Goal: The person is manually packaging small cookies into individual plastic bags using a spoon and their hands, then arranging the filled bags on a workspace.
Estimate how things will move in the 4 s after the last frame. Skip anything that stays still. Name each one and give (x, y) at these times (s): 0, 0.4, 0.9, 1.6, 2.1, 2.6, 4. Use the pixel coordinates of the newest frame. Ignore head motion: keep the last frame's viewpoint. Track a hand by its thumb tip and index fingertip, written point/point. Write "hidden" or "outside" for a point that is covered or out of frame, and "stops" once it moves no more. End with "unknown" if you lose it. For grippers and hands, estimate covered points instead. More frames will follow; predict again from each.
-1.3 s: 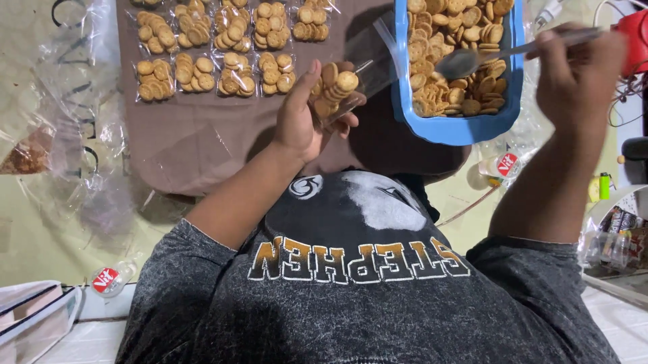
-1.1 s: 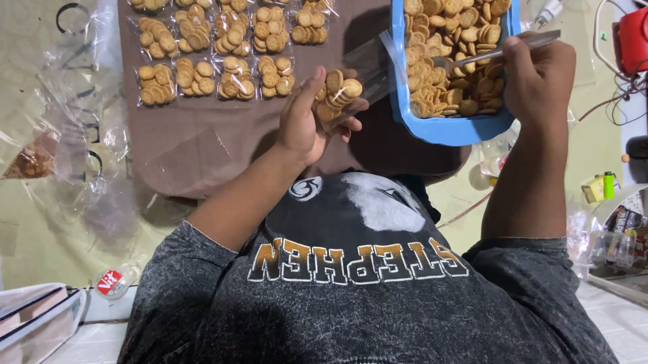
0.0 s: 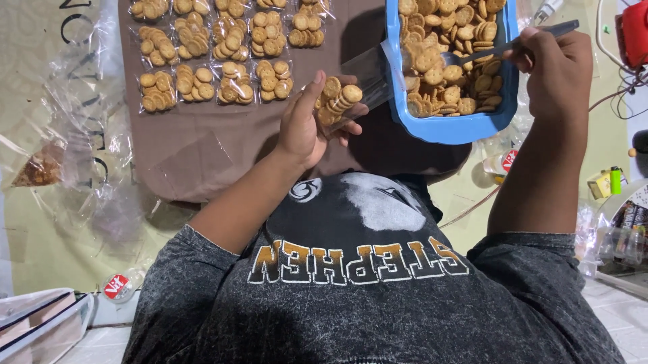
metal spoon: (508, 47) (535, 40) (500, 54) (452, 81) (545, 49) (491, 50) (496, 74)
clear plastic bag of cookies: (347, 95) (357, 100) (361, 103) (356, 96) (339, 78) (344, 88) (289, 93)
left hand: (320, 74)/(355, 82) (342, 81)/(367, 90) (344, 82)/(372, 92) (332, 82)/(365, 85) (321, 82)/(347, 73) (330, 83)/(351, 77) (292, 104)/(302, 97)
right hand: (530, 28)/(513, 50) (570, 22)/(550, 41) (531, 34)/(511, 66) (474, 66)/(471, 88) (582, 42)/(566, 56) (513, 37)/(505, 68) (513, 77)/(535, 68)

